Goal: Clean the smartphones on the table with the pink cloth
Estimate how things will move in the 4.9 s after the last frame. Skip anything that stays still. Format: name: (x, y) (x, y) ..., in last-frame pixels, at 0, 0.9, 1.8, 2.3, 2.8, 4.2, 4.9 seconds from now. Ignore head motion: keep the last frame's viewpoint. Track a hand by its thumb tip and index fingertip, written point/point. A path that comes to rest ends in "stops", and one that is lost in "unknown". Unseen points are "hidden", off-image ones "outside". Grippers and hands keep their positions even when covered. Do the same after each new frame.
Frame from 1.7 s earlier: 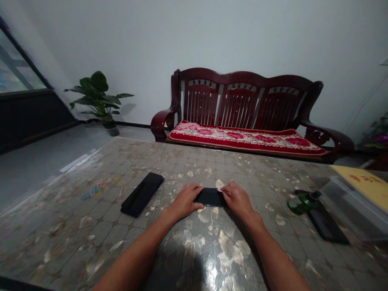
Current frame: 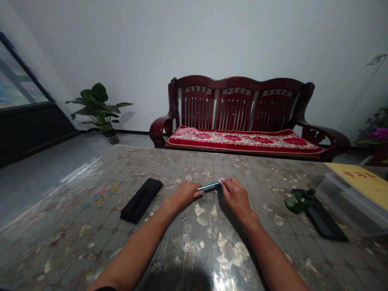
iridescent blue smartphone: (208, 188) (214, 191) (205, 191) (203, 193) (204, 194) (201, 174) (197, 180)
small pink cloth: (222, 182) (232, 179) (220, 175) (208, 182) (221, 176) (223, 200) (212, 177)
left hand: (201, 193)/(200, 193) (200, 195)/(204, 197) (207, 198)/(208, 184) (206, 199)/(208, 184) (198, 198)/(206, 180) (188, 161)/(203, 159) (188, 172)/(199, 168)
right hand: (223, 184)/(218, 182) (232, 175)/(233, 174) (222, 178)/(218, 176) (214, 188)/(205, 185) (221, 178)/(218, 178) (216, 185)/(214, 188) (215, 183)/(208, 174)

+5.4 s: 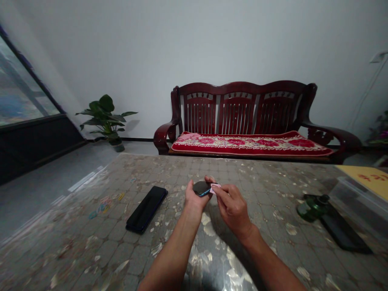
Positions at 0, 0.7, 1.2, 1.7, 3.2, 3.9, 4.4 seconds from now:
small pink cloth: (214, 188) (207, 195) (211, 192) (213, 191) (213, 192) (217, 194) (221, 192)
left hand: (194, 180)/(203, 176) (194, 180)/(203, 176) (194, 180)/(203, 176) (193, 178)/(200, 175) (195, 178)/(199, 176) (200, 172)/(211, 165) (204, 175)/(216, 169)
right hand: (220, 195)/(210, 186) (215, 201)/(204, 193) (218, 198)/(208, 191) (219, 197)/(210, 191) (221, 198)/(210, 191) (225, 198)/(214, 192) (228, 195)/(217, 190)

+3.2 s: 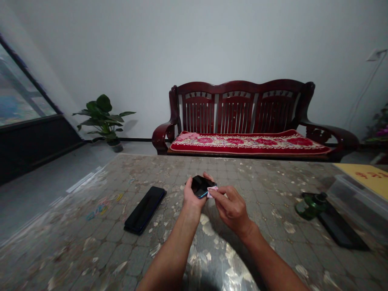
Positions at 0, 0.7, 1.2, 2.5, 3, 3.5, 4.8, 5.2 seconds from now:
iridescent blue smartphone: (201, 186) (203, 185) (206, 189) (209, 191) (215, 197) (216, 198) (215, 199) (214, 201)
small pink cloth: (212, 192) (215, 194) (219, 192) (245, 183) (240, 189) (234, 190) (229, 190) (228, 192)
left hand: (193, 177)/(197, 176) (199, 172)/(210, 165) (203, 174)/(214, 168) (222, 183)/(219, 181) (225, 205)/(221, 183) (227, 209)/(224, 185) (226, 208)/(222, 186) (215, 212)/(215, 192)
right hand: (219, 198)/(208, 191) (223, 198)/(212, 192) (226, 195)/(215, 189) (242, 176)/(239, 173) (238, 183)/(236, 182) (231, 184)/(229, 183) (231, 191)/(225, 189) (232, 193)/(226, 193)

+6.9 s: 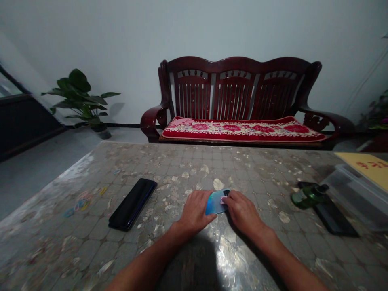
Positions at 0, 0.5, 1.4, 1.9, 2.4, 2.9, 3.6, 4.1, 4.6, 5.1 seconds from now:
small pink cloth: (223, 200) (221, 188) (220, 190) (221, 186) (222, 185) (216, 191) (218, 189) (213, 182) (207, 188) (210, 185)
left hand: (215, 214)/(214, 194) (214, 208)/(208, 188) (200, 226)/(209, 193) (200, 225)/(204, 198) (201, 224)/(203, 198) (201, 224)/(203, 198) (201, 225)/(204, 197) (200, 224)/(202, 201) stops
right hand: (227, 202)/(222, 202) (225, 192)/(220, 191) (223, 191)/(217, 192) (225, 189)/(218, 188) (225, 187)/(219, 188) (221, 192)/(215, 191) (222, 190)/(215, 191) (214, 182)/(211, 184) (210, 188)/(206, 190) (213, 188)/(208, 188)

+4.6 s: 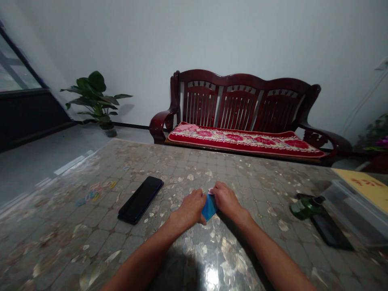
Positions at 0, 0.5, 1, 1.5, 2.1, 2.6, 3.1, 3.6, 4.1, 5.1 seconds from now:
small pink cloth: (211, 191) (214, 189) (213, 191) (212, 195) (224, 189) (226, 190) (220, 196) (216, 199) (213, 195) (214, 190)
left hand: (202, 225)/(207, 202) (202, 225)/(206, 203) (203, 224)/(206, 202) (203, 224)/(205, 203) (204, 225)/(206, 203) (206, 226)/(205, 202) (208, 226)/(206, 202) stops
right hand: (214, 192)/(210, 193) (217, 191)/(211, 191) (216, 193)/(211, 193) (216, 195)/(210, 197) (228, 192)/(222, 192) (230, 193)/(223, 193) (224, 198)/(217, 199) (221, 202)/(214, 201) (218, 196)/(211, 196) (218, 192)/(212, 193)

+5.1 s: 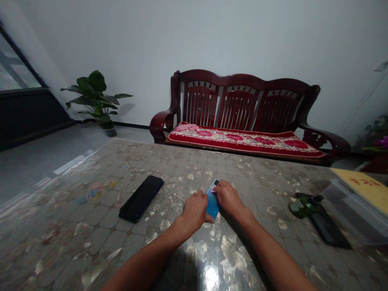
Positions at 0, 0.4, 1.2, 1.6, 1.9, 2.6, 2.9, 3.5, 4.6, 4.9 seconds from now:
small pink cloth: (214, 189) (213, 190) (208, 197) (216, 193) (217, 197) (220, 192) (218, 202) (219, 198) (224, 195) (220, 196)
left hand: (210, 222)/(206, 201) (207, 219)/(205, 201) (205, 218)/(204, 201) (210, 218)/(206, 201) (211, 221)/(207, 202) (218, 188)/(225, 188) (214, 189)/(224, 187) (200, 202)/(205, 185) (208, 212)/(203, 194) (202, 211)/(204, 197)
right hand: (217, 191)/(211, 192) (217, 193)/(211, 194) (210, 202)/(206, 204) (220, 196)/(213, 197) (223, 199)/(215, 200) (222, 195)/(216, 194) (222, 201)/(216, 203) (224, 200)/(217, 202) (229, 198)/(222, 197) (224, 199)/(217, 199)

